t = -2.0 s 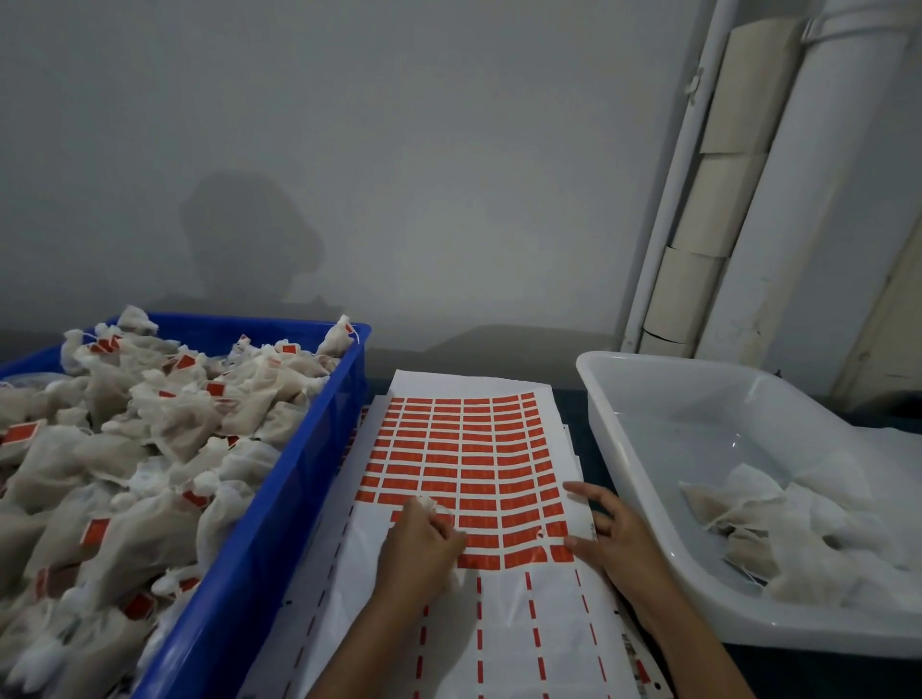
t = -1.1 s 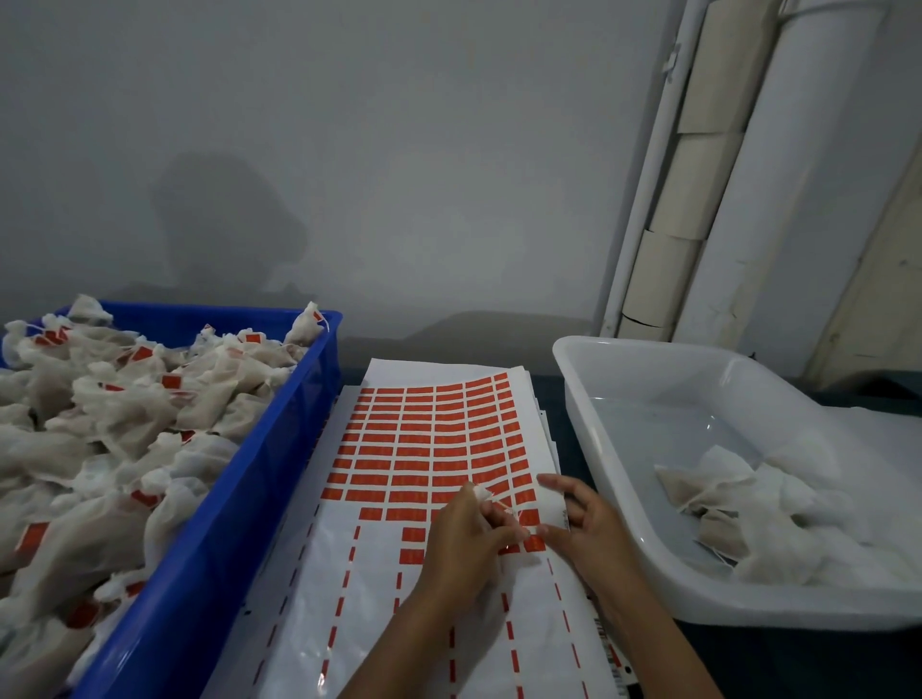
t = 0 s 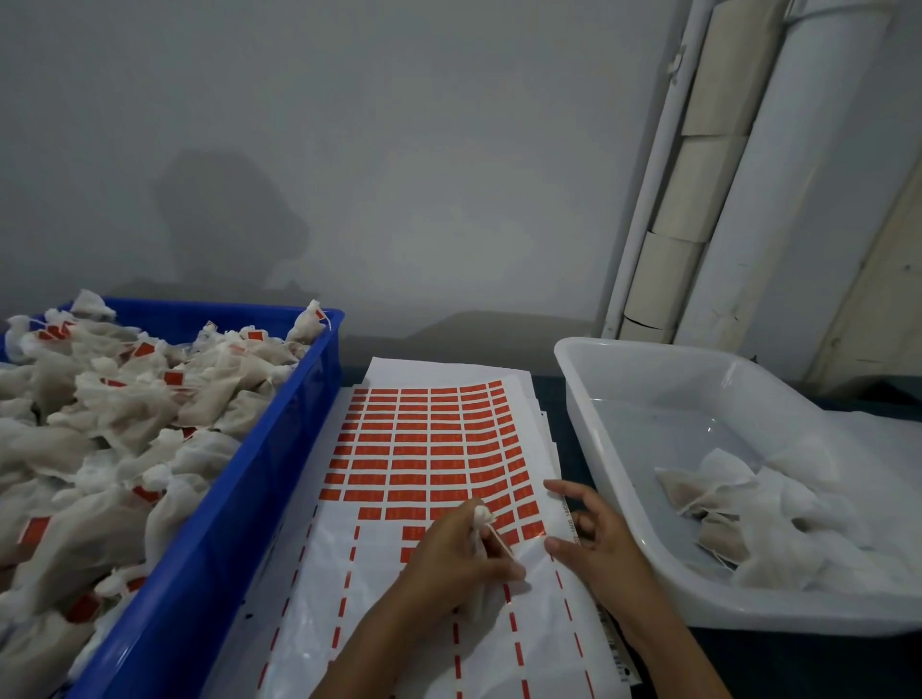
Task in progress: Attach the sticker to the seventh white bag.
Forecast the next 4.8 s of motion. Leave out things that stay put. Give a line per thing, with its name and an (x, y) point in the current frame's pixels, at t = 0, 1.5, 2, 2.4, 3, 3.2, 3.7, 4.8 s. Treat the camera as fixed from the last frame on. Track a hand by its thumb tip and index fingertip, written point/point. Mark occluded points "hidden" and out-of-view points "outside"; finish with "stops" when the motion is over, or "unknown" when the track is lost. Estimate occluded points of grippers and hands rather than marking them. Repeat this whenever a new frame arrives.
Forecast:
white cloth bag: (483, 545) (490, 534) (480, 538) (488, 557) (452, 533) (451, 529) (470, 545) (473, 546)
left hand: (528, 550)/(507, 522) (532, 525)/(515, 516) (490, 495)/(498, 494) (477, 488)/(498, 493) (437, 477)/(456, 477) (433, 472)/(447, 471) (456, 488)/(466, 490) (465, 488)/(468, 482)
right hand: (538, 536)/(546, 488) (535, 526)/(537, 491) (522, 523)/(525, 501) (494, 549)/(502, 511) (529, 535)/(535, 540) (542, 540)/(540, 548) (545, 562)/(551, 554) (519, 552)/(544, 523)

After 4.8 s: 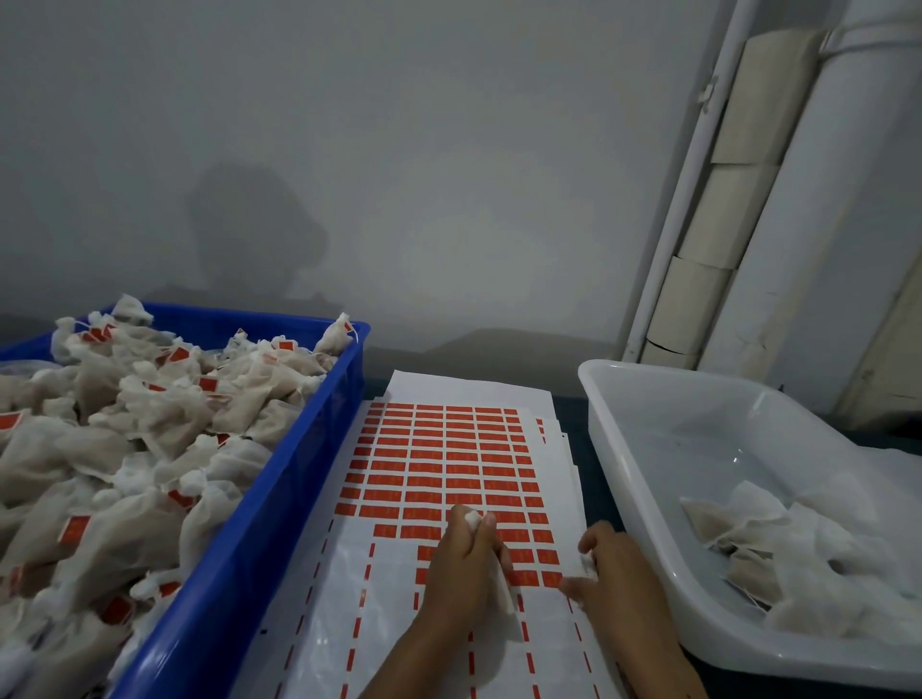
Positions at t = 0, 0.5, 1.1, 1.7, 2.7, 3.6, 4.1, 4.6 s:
white cloth bag: (496, 569) (496, 572) (498, 574) (512, 555) (513, 557) (527, 557) (528, 556) (482, 547)
red sticker: (549, 568) (549, 568) (549, 568) (549, 568) (549, 568) (549, 568) (548, 553) (527, 555)
left hand: (489, 508)/(491, 503) (490, 510)/(491, 504) (489, 508)/(491, 505) (576, 575)/(529, 521) (574, 567)/(530, 529) (560, 562)/(532, 514) (561, 554)/(539, 520) (513, 531)/(485, 515)
right hand: (541, 578)/(567, 550) (538, 568)/(572, 517) (564, 543)/(564, 537) (566, 560)/(568, 550) (578, 541)/(580, 511) (555, 550)/(556, 567) (551, 543)/(546, 559) (564, 549)/(567, 554)

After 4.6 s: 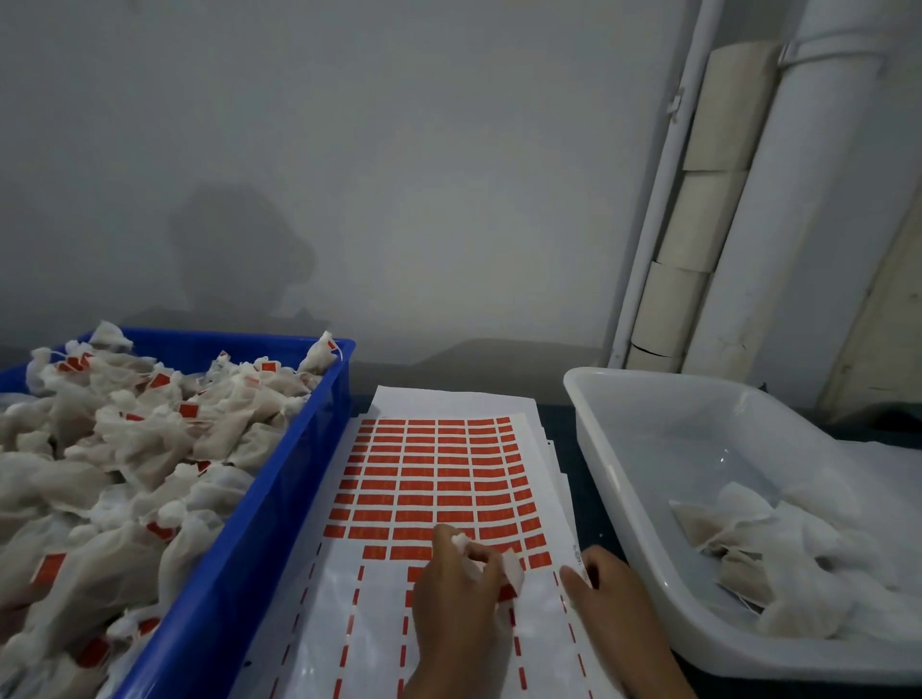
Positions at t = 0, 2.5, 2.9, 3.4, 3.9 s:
white cloth bag: (473, 562) (508, 607) (500, 619) (507, 615) (510, 596)
red sticker: (511, 572) (547, 511) (544, 512) (523, 508) (530, 502)
left hand: (504, 545)/(474, 530) outside (520, 572)/(514, 572) (487, 545)/(492, 542) (488, 547)/(489, 565)
right hand: (555, 561)/(558, 566) (518, 554)/(522, 553) (517, 540)/(519, 538) (507, 575)/(505, 542) (500, 585)/(510, 550)

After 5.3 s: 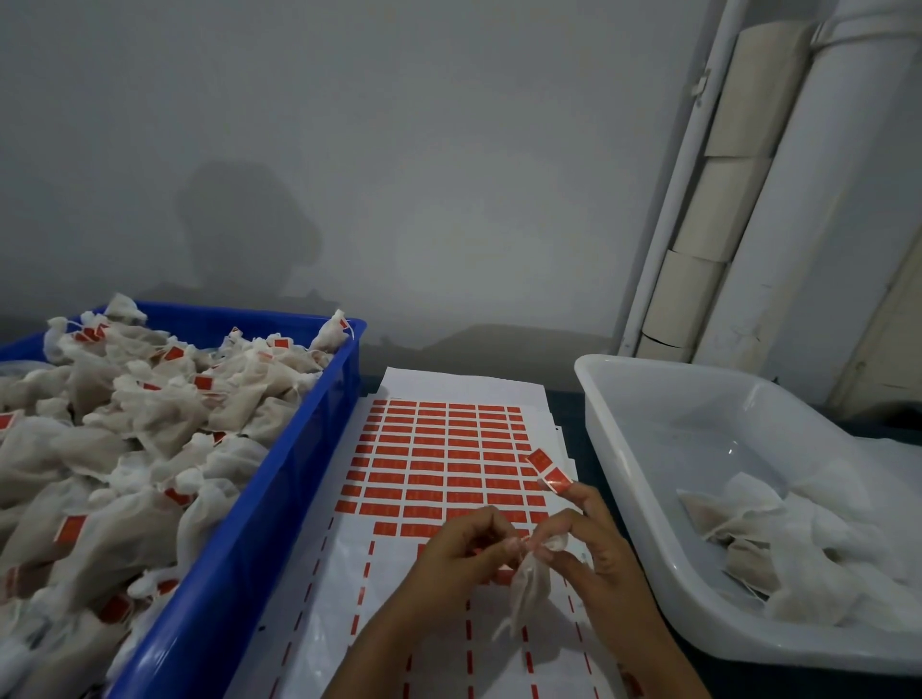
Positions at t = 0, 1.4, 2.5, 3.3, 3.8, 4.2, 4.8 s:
white cloth bag: (529, 587) (507, 582) (502, 590) (501, 582) stops
red sticker: (549, 471) (571, 469) (550, 483) (561, 483) (564, 500) (546, 514) (528, 521)
left hand: (518, 535)/(523, 550) (540, 545)/(533, 548) (511, 521)/(526, 537) (509, 523)/(518, 532) stops
right hand: (529, 542)/(525, 525) (541, 519)/(553, 517) (531, 528)/(530, 513) (531, 540)/(540, 525) (578, 506)/(588, 484) (540, 526)/(539, 528) (529, 532)/(523, 534)

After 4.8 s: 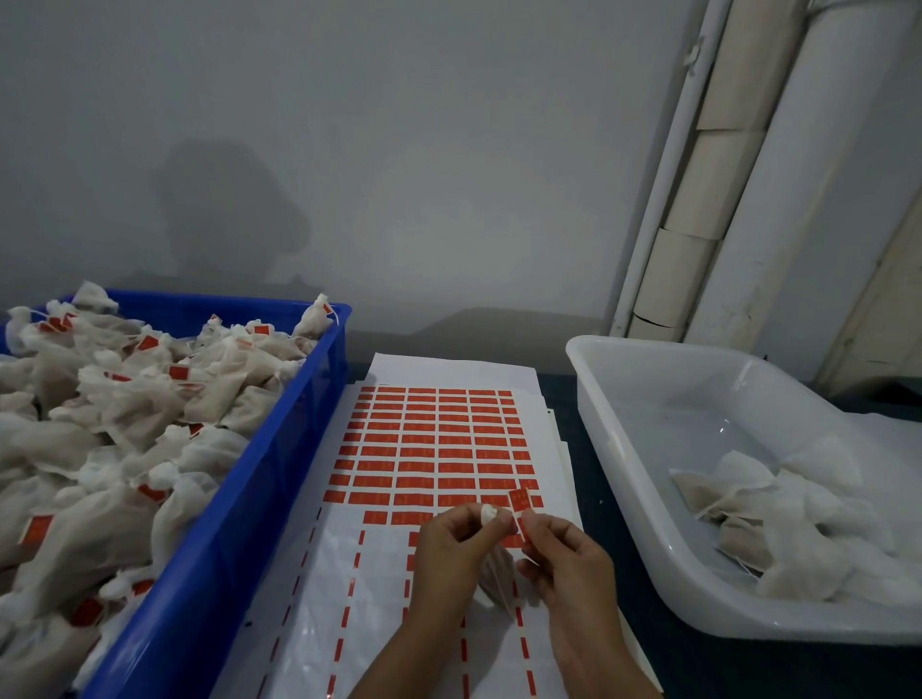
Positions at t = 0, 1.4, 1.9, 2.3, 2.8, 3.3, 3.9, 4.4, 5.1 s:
red sticker: (521, 506) (511, 512) (508, 511) (510, 510) (518, 521) (515, 526) (515, 515) (518, 530) (522, 531)
left hand: (506, 508)/(511, 511) (500, 504)/(510, 515) (498, 503)/(506, 515) (500, 504)/(508, 512) (487, 492)/(495, 500) (500, 504)/(508, 518) (506, 511)/(509, 519) (514, 527)/(511, 533) (515, 518)/(520, 534)
right hand: (522, 517)/(516, 519) (521, 506)/(519, 516) (522, 507)/(524, 511) (505, 512)/(516, 501) (526, 513)/(525, 509) (515, 516)/(514, 499) (520, 517)/(522, 524) stops

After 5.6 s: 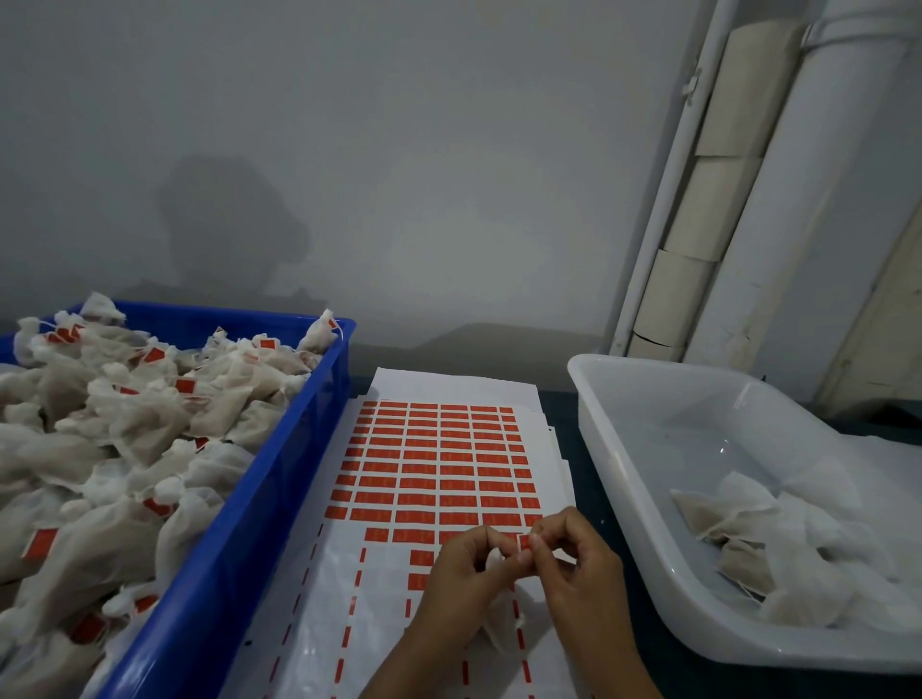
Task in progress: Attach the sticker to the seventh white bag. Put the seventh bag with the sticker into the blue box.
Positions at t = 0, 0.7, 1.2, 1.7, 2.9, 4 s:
white cloth bag: (496, 602) (495, 601) (496, 608) (502, 610) (481, 600) (140, 475)
red sticker: (524, 545) (515, 547) (519, 546) (522, 548) (509, 588) (136, 446)
left hand: (530, 540)/(526, 554) (513, 536)/(515, 548) (515, 534)/(528, 552) (516, 539)/(533, 556) (506, 613)/(479, 555) (152, 449)/(149, 454)
right hand: (520, 538)/(527, 541) (520, 530)/(538, 514) (517, 534)/(509, 545) (522, 529)/(507, 537) (498, 587)/(498, 579) (196, 486)/(168, 457)

